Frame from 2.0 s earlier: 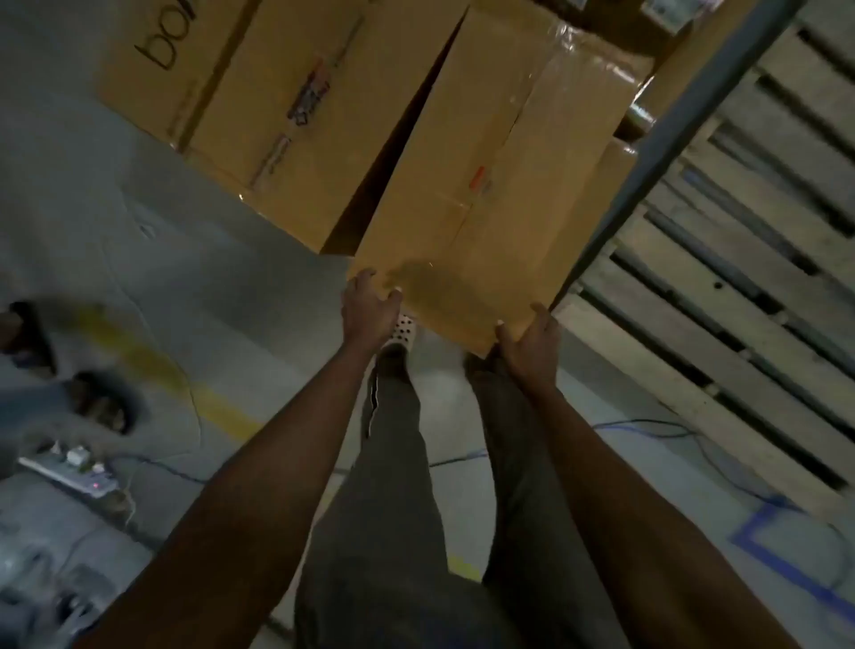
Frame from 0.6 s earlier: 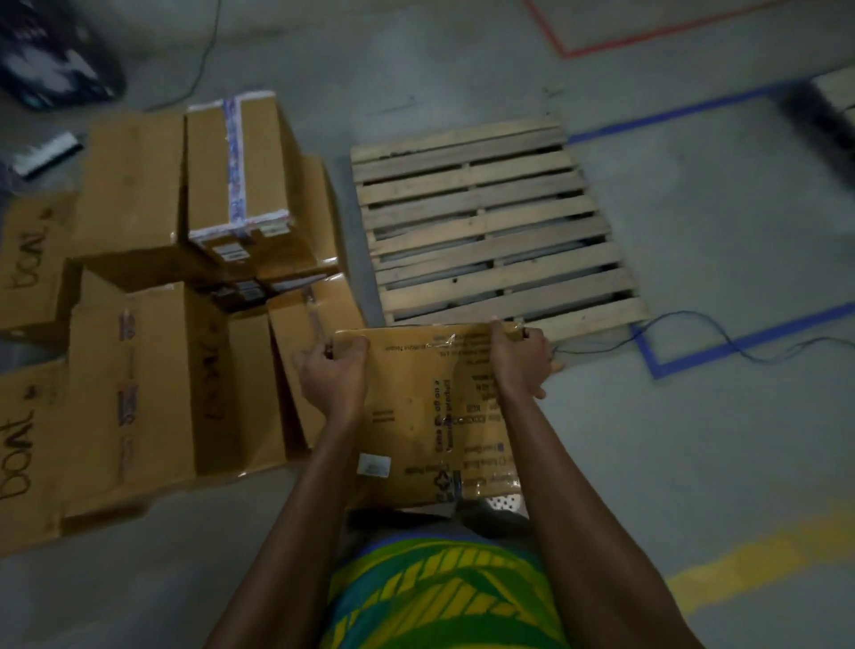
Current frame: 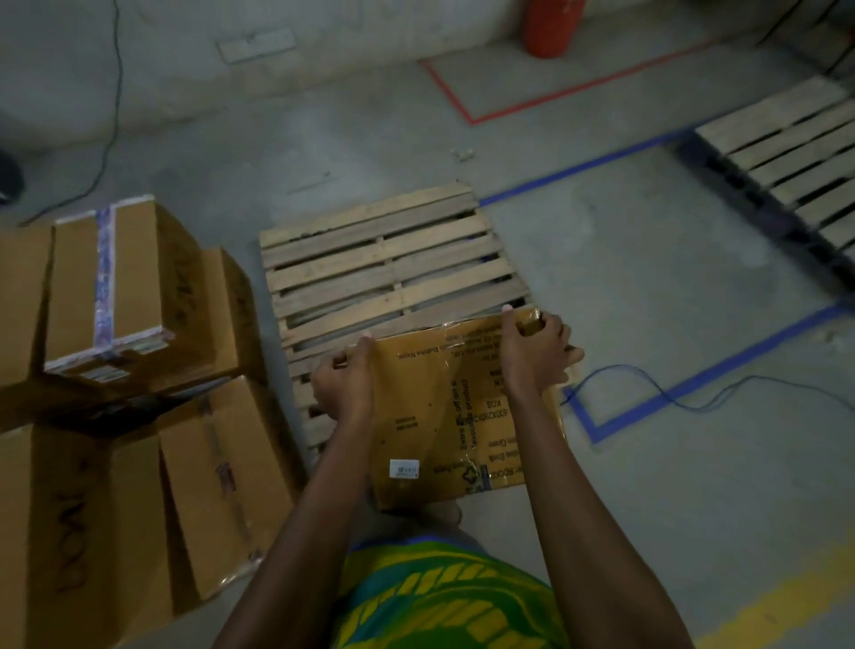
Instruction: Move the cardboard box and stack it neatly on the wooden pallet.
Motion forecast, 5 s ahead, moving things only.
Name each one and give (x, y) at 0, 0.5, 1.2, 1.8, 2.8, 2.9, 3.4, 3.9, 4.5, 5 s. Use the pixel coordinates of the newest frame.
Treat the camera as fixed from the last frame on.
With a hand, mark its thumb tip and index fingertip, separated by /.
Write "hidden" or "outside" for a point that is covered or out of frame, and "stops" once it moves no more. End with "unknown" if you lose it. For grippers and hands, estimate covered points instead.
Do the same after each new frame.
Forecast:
cardboard box with clear tape and red mark: (452, 408) (472, 265) (458, 178) (456, 216) (458, 214) (459, 214) (447, 206) (450, 208) (453, 219) (453, 219)
left hand: (365, 334)/(353, 351) (409, 173)/(404, 179) (446, 192)/(442, 188) (453, 265)/(440, 269) (455, 266)/(442, 267) (457, 265)/(443, 263) (444, 264)/(430, 257) (442, 263)/(428, 258) (430, 276)/(410, 285) (422, 332)/(400, 331)
right hand: (509, 308)/(535, 316) (521, 151)/(543, 166) (514, 188)/(524, 191) (495, 246)/(518, 238) (499, 251)/(514, 236) (502, 250)/(515, 236) (496, 242)/(505, 225) (497, 246)/(506, 229) (465, 267)/(463, 254) (440, 327)/(442, 310)

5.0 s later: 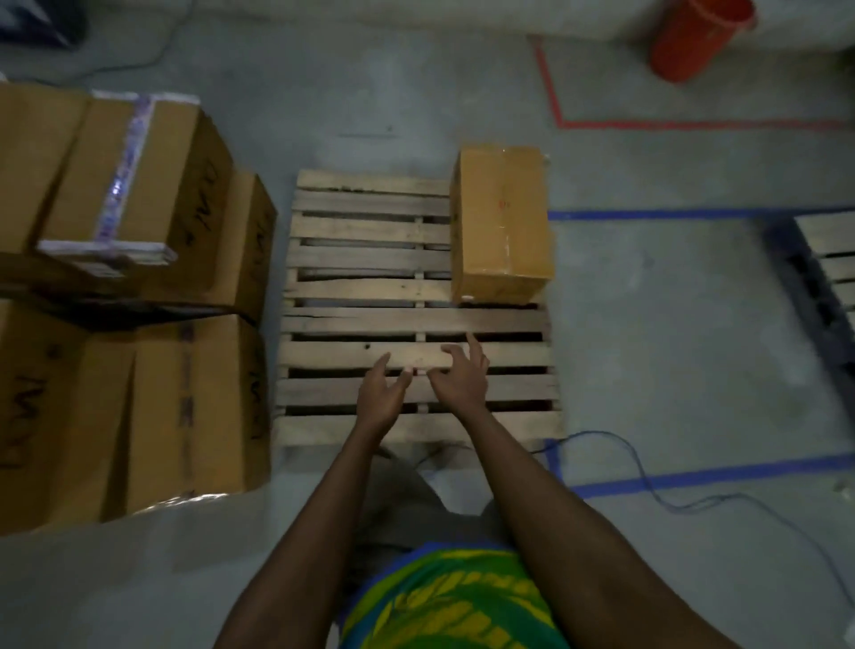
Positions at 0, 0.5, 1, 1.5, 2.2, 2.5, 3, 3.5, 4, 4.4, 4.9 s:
cardboard box with Flipkart tape: (198, 408) (198, 408) (198, 408) (198, 408) (203, 407) (139, 547) (198, 635) (369, 606) (483, 526) (516, 387) (507, 392)
left hand: (410, 368)/(389, 354) (324, 559)/(318, 522) outside/(110, 618) (31, 567)/(45, 550) (115, 493)/(101, 489) outside outside (203, 612)/(207, 602) (426, 416)/(420, 433) (462, 413)/(462, 418) (473, 435)/(477, 436)
right hand: (432, 366)/(443, 347) (371, 545)/(387, 520) (189, 604)/(216, 574) (91, 564)/(123, 541) (187, 470)/(222, 463) (136, 493)/(169, 509) outside outside (581, 471)/(615, 506) (584, 432)/(603, 449) (545, 430)/(565, 438)

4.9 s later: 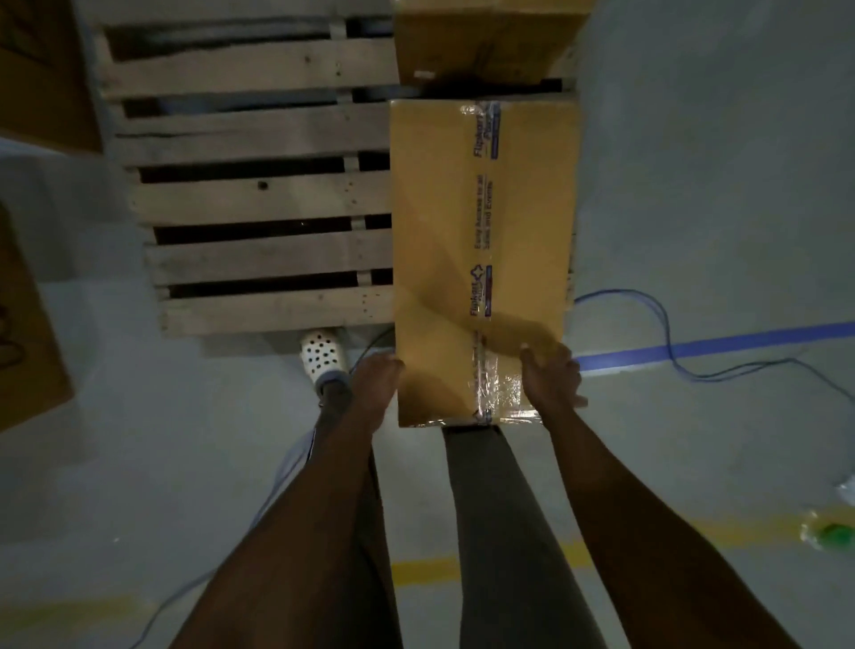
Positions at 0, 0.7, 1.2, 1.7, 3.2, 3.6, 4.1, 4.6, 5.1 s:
cardboard box with Flipkart tape: (484, 261) (482, 253) (486, 226) (485, 214) (507, 234) stops
left hand: (400, 365)/(407, 366) (427, 232)/(416, 226) (431, 207)/(416, 190) (432, 191)/(401, 182) outside outside outside outside unknown
right hand: (526, 343)/(559, 349) (528, 204)/(577, 214) (534, 156)/(582, 172) (538, 126)/(582, 145) outside outside outside outside unknown

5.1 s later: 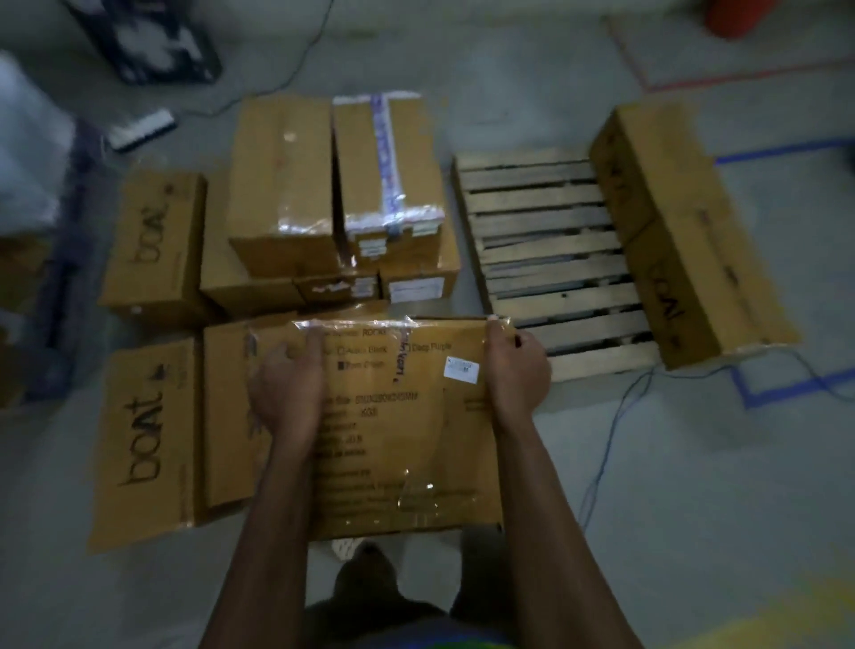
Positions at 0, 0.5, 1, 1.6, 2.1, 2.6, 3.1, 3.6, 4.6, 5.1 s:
cardboard box with Flipkart tape and torn edge: (405, 426) (564, 366) (608, 267) (595, 173) (564, 180) (562, 180) (573, 191) stops
left hand: (308, 316)/(312, 352) (579, 251)/(560, 270) (640, 113)/(633, 133) (616, 60)/(600, 66) (582, 203)/(564, 200) (580, 201)/(562, 196) (594, 212)/(568, 208) (598, 212)/(573, 212) (596, 212)/(582, 208) (598, 219)/(581, 207)
right hand: (497, 315)/(494, 337) (757, 265)/(753, 278) (777, 137)/(777, 163) (699, 44)/(695, 71) (617, 188)/(633, 191) (621, 203)/(639, 201) (623, 222)/(644, 220) (628, 218)/(643, 217) (632, 205)/(652, 197) (636, 207)/(652, 203)

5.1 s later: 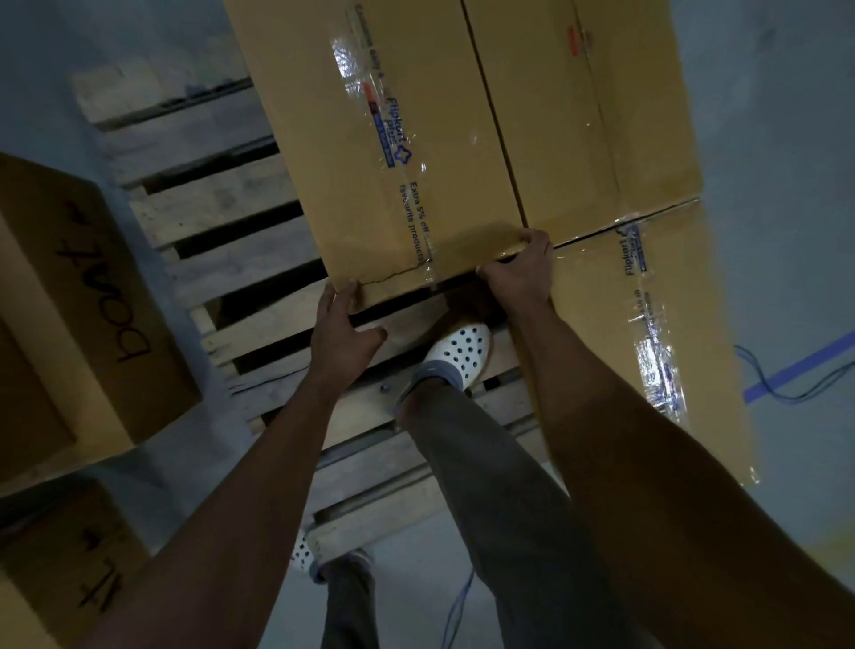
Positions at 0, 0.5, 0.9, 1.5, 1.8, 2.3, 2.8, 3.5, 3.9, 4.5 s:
cardboard box with Flipkart tape and torn edge: (383, 134) (381, 139) (382, 145) (384, 145) (383, 147) (378, 111) stops
cardboard box with clear tape and red mark: (64, 569) (64, 569) (64, 569) (64, 569) (64, 569) (64, 569) (64, 569) (64, 569) (64, 569) (98, 548)
left hand: (386, 327)/(351, 281) (376, 331)/(357, 292) (357, 307)/(332, 273) (370, 314)/(346, 283) (366, 311)/(345, 284) (372, 476)/(325, 415) outside outside outside outside
right hand: (482, 266)/(525, 234) (471, 284)/(511, 250) (449, 319)/(472, 262) (449, 324)/(480, 261) (449, 322)/(477, 260) (388, 482)/(417, 416) outside outside outside outside

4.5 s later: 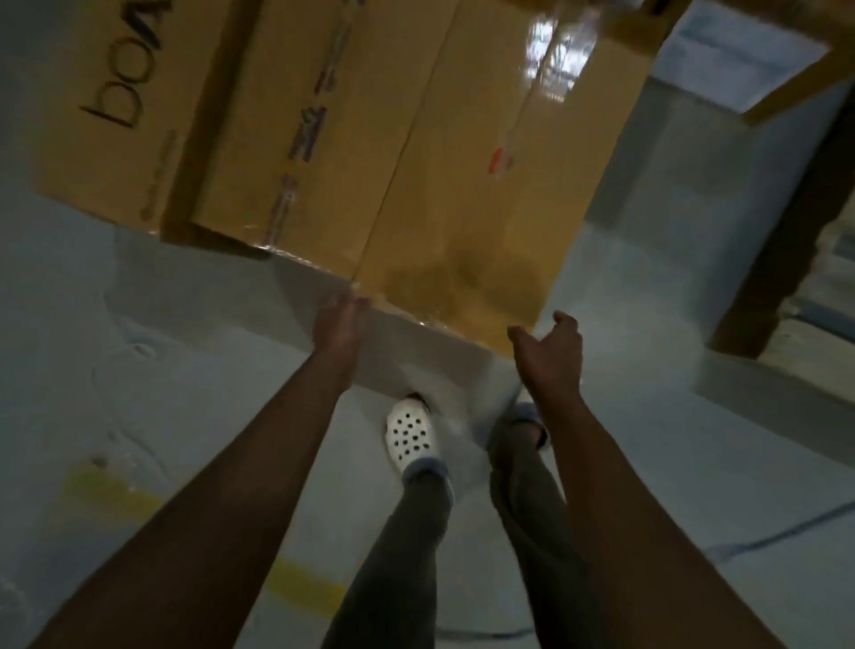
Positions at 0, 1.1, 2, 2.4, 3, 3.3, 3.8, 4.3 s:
cardboard box with clear tape and red mark: (501, 174) (713, 604) outside outside outside outside outside outside

